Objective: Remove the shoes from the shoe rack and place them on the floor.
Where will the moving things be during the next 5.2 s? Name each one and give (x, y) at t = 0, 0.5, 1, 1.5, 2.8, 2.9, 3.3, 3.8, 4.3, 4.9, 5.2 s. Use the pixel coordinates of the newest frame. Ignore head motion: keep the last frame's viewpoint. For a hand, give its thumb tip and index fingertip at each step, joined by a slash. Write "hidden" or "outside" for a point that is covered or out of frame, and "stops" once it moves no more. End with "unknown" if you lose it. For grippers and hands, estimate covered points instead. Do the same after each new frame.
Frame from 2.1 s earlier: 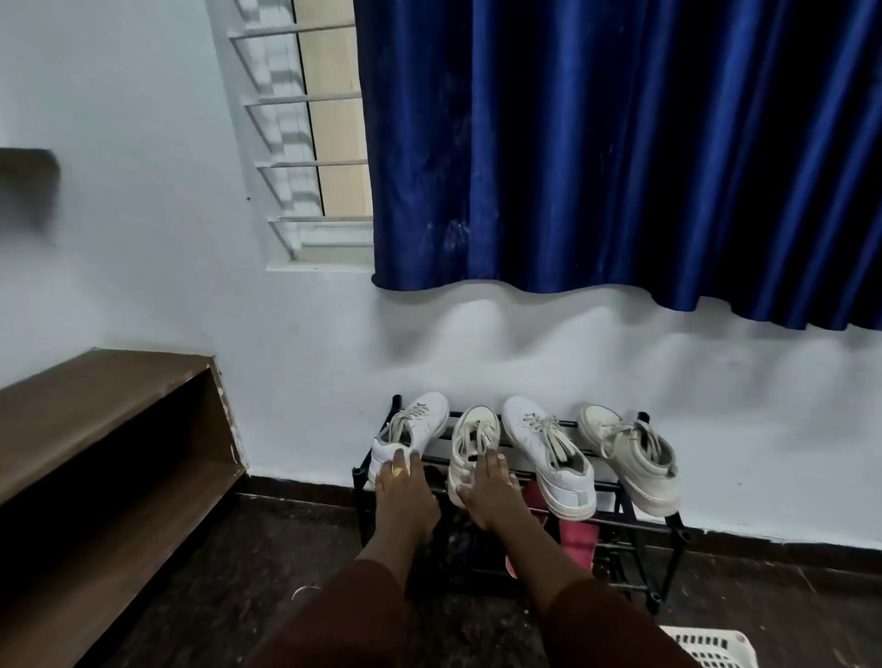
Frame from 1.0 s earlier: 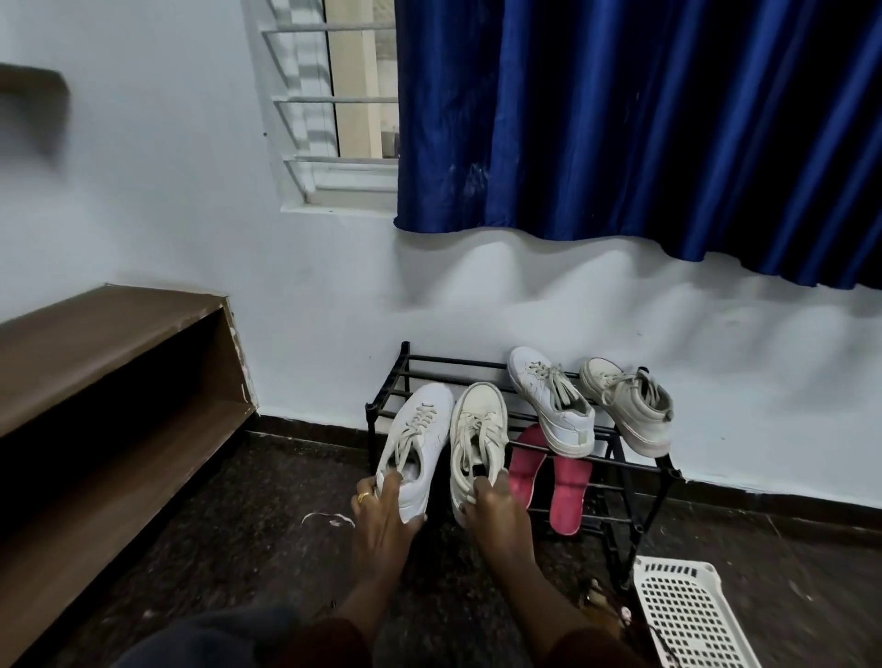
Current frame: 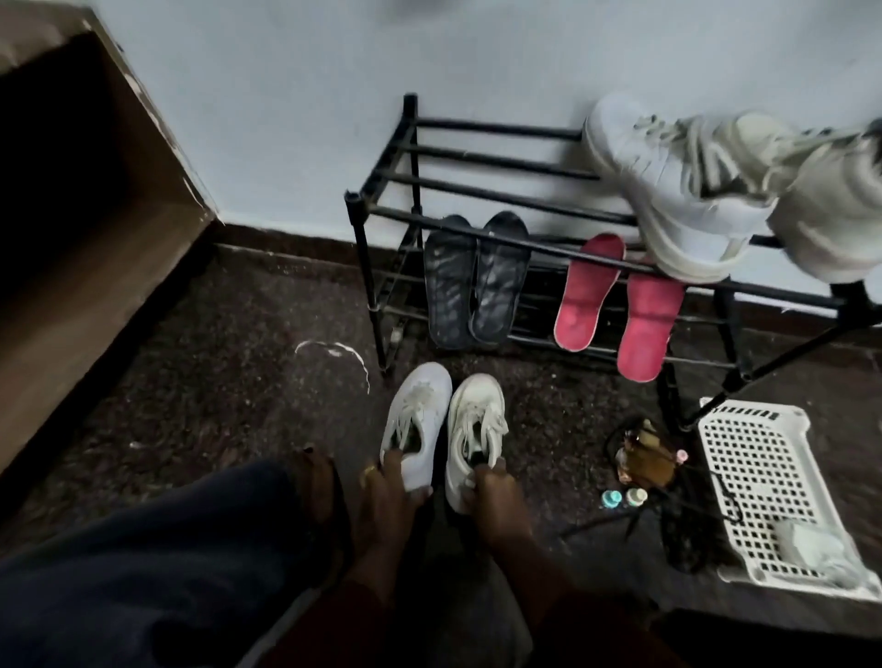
white sneaker: (415, 424) (417, 384) (422, 400) stops
cream sneaker: (475, 435) (470, 399) stops
white sneaker: (678, 186) (678, 186) (678, 186) (678, 186) (667, 250) (641, 303) (559, 493) (542, 474) (533, 412) stops
cream sneaker: (820, 193) (820, 193) (820, 193) (820, 193) (813, 267) (779, 322) (667, 513) (607, 502) (587, 420) (583, 413) (583, 413)
left hand: (434, 507)/(401, 466) (437, 460)/(410, 444) (405, 444)/(397, 430) (648, 280)/(630, 242) (723, 366)/(664, 331) (703, 423)/(640, 382) (599, 609)/(551, 563) (567, 543)/(521, 507) (543, 471)/(520, 451) (538, 400)/(514, 411) (456, 285)/(441, 276)
right hand: (467, 483)/(472, 480) (466, 448)/(474, 448) (468, 465)/(466, 448) (721, 329)/(711, 326) (829, 368)/(837, 374) (801, 428)/(814, 429) (667, 624)/(677, 620) (598, 550)/(613, 554) (578, 456)/(587, 462) (558, 434)/(564, 436) (500, 308)/(515, 306)

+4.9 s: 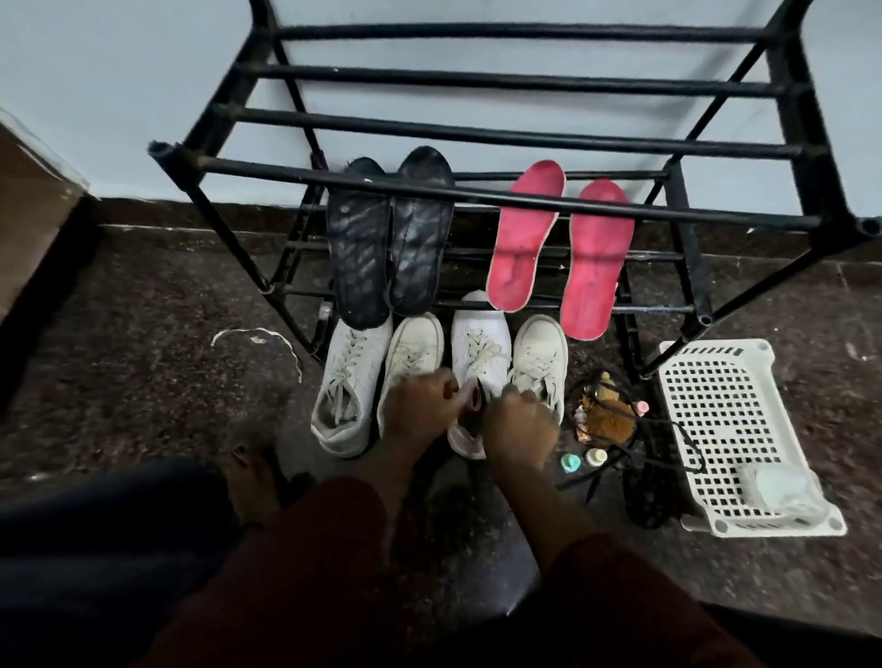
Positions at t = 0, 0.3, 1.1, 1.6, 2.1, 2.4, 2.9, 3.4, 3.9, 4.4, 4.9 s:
black insole: (360, 242) (360, 242) (351, 239) (317, 422) (329, 560) (337, 543) (332, 537) (352, 548) (373, 559) stops
black insole: (420, 230) (420, 230) (415, 240) (380, 423) (386, 575) (392, 545) (392, 537) (442, 607) stops
pink insole: (524, 236) (524, 236) (524, 236) (524, 236) (524, 236) (524, 236) (524, 236) (526, 224) (534, 232) (515, 339) (494, 543)
pink insole: (597, 259) (597, 259) (597, 259) (597, 259) (597, 259) (597, 259) (597, 259) (599, 255) (598, 247) (593, 373) (559, 569)
left hand: (473, 377)/(449, 392) (361, 253)/(344, 243) (391, 267)/(326, 246) (384, 468)/(291, 447) (378, 601)/(294, 580) (384, 581)/(306, 565) (384, 536)/(318, 523) (544, 263)/(496, 238) (558, 256)/(522, 245) (551, 386)/(489, 348) (530, 596)/(465, 544)
right hand: (501, 410)/(508, 411) (417, 276)/(436, 270) (404, 282)/(449, 265) (376, 486)/(444, 442) (398, 646)/(449, 585) (397, 613)/(452, 557) (418, 551)/(450, 531) (578, 290)/(598, 286) (573, 269)/(627, 251) (555, 421)/(615, 398) (532, 603)/(591, 569)

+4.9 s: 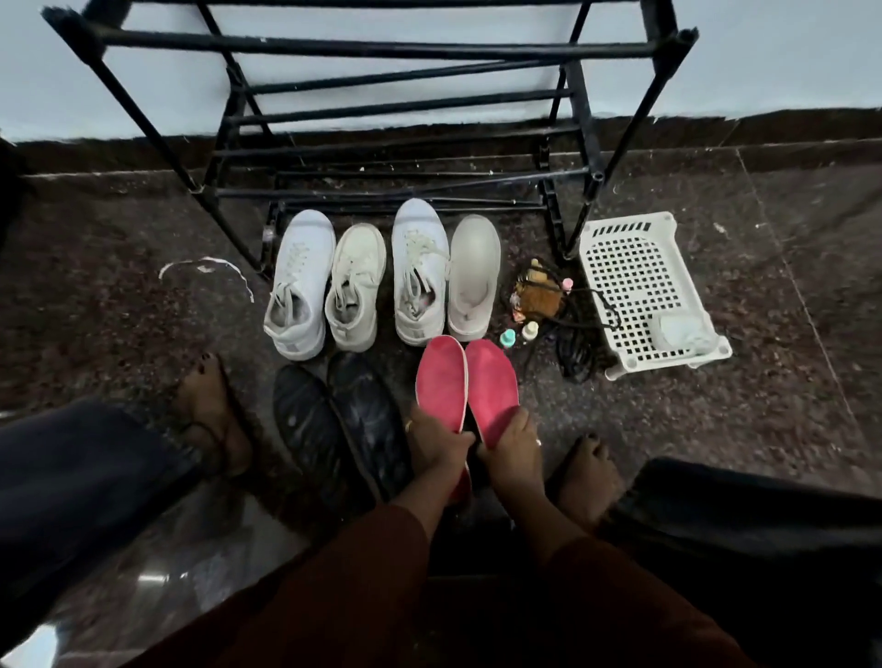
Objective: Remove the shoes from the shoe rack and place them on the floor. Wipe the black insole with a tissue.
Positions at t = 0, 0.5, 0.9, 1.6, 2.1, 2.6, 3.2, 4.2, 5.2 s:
white tissue: (679, 331) (679, 331) (679, 331) (679, 331) (662, 331) (661, 329) (637, 310) (447, 371) (380, 433)
left hand: (474, 438)/(417, 409) (472, 429)/(424, 390) (495, 395)/(460, 366) (645, 333)/(638, 322) (643, 340)/(638, 328) (634, 345)/(628, 334) (624, 295)/(604, 286) (432, 380)/(423, 352) (356, 417)/(362, 428)
right hand: (475, 442)/(525, 411) (471, 440)/(517, 414) (520, 409)/(538, 400) (700, 330)/(688, 319) (678, 319)/(666, 313) (672, 320)/(673, 318) (656, 295)/(636, 292) (453, 360)/(459, 345) (383, 432)/(382, 423)

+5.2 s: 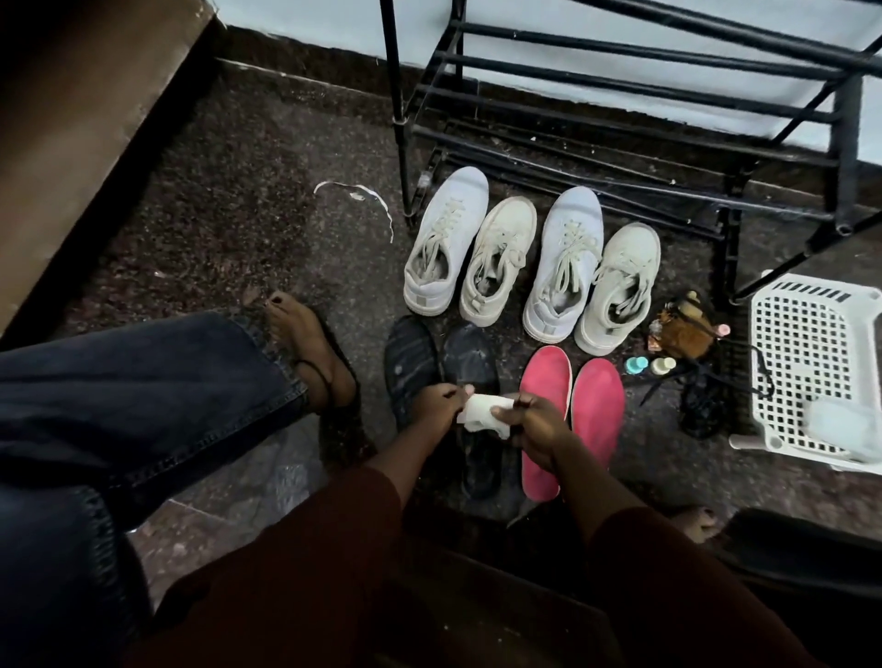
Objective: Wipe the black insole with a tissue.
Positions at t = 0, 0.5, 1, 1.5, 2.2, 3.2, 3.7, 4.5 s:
black insole: (411, 379) (413, 391) (416, 397) (473, 414) (664, 136) (710, 14) (667, 18) (668, 40)
white tissue: (485, 413) (486, 452) (466, 431) (513, 420) (640, 202) (662, 116) (630, 121) (656, 69)
left hand: (465, 389)/(466, 401) (423, 451)/(387, 446) (416, 424)/(424, 426) (458, 426)/(507, 425) (634, 123)/(706, 159) outside/(775, 48) (615, 4)/(726, 28) outside/(717, 65)
right hand: (491, 414)/(493, 406) (491, 448)/(487, 442) (474, 446)/(467, 428) (526, 433)/(512, 424) (645, 245)/(608, 248) (683, 200)/(630, 182) (667, 178)/(607, 186) (669, 127)/(634, 129)

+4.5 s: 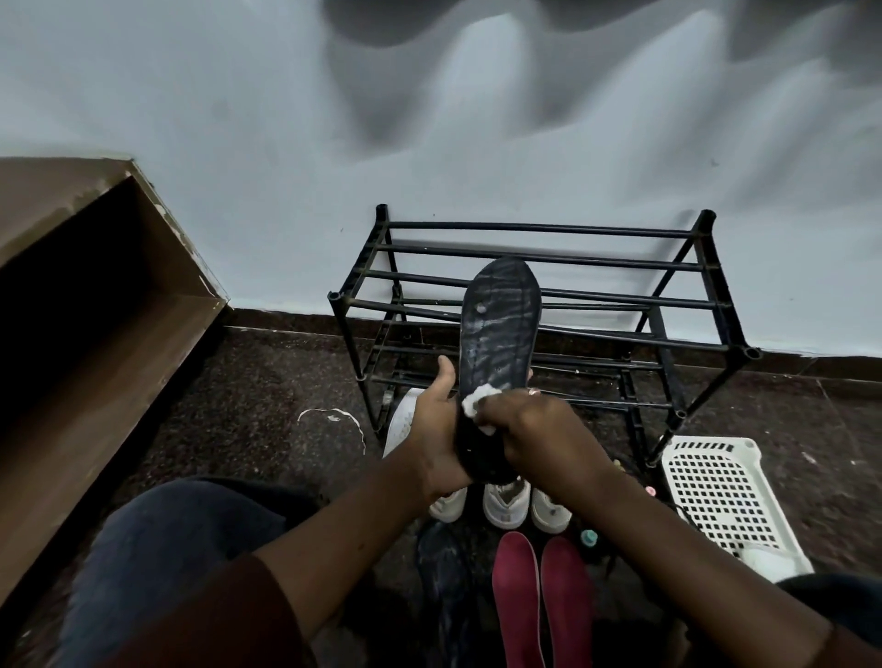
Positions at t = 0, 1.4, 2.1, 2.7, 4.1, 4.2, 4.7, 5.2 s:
black insole: (496, 365) (484, 343) (454, 334) (447, 331) (492, 343) (479, 335) (504, 362) (494, 354)
white tissue: (480, 404) (460, 423) (452, 448) (462, 448) (468, 386) (456, 407) (478, 389) (460, 407)
left hand: (446, 354)/(523, 377) (437, 343)/(505, 354) (414, 336)/(480, 337) (406, 331)/(476, 333) (450, 343)/(526, 364) (436, 340)/(506, 345) (479, 362)/(532, 385) (466, 358)/(520, 369)
right hand: (494, 431)/(478, 431) (482, 452)/(455, 451) (484, 470)/(475, 489) (494, 473)/(474, 486) (478, 415)/(459, 416) (476, 435)/(452, 436) (487, 408)/(468, 409) (471, 436)/(449, 427)

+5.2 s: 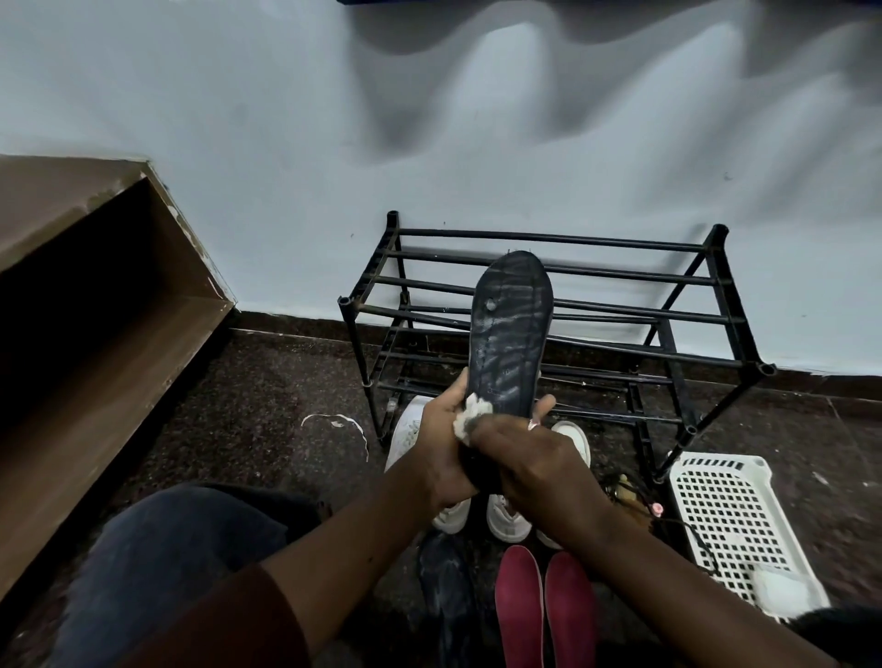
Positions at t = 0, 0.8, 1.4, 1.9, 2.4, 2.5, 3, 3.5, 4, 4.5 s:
black insole: (506, 364) (510, 365) (469, 339) (465, 331) (458, 330) (457, 327) (459, 328) (453, 339) (481, 344) (480, 340)
white tissue: (471, 416) (477, 405) (487, 404) (490, 399) (476, 431) (481, 420) (488, 392) (525, 423) (530, 374) (517, 389)
left hand: (477, 366)/(531, 380) (466, 355)/(538, 384) (430, 342)/(497, 347) (431, 339)/(500, 344) (426, 341)/(484, 347) (440, 344)/(480, 354) (450, 355)/(465, 348) (456, 357)/(463, 336) (487, 398)/(482, 345) (484, 400)/(483, 345)
right hand: (482, 446)/(460, 436) (493, 431)/(465, 417) (522, 428)/(478, 415) (500, 435)/(476, 407) (490, 465)/(467, 432) (491, 440)/(477, 416) (498, 425)/(477, 401) (535, 416)/(523, 410) (543, 373)/(531, 366) (514, 376)/(513, 376)

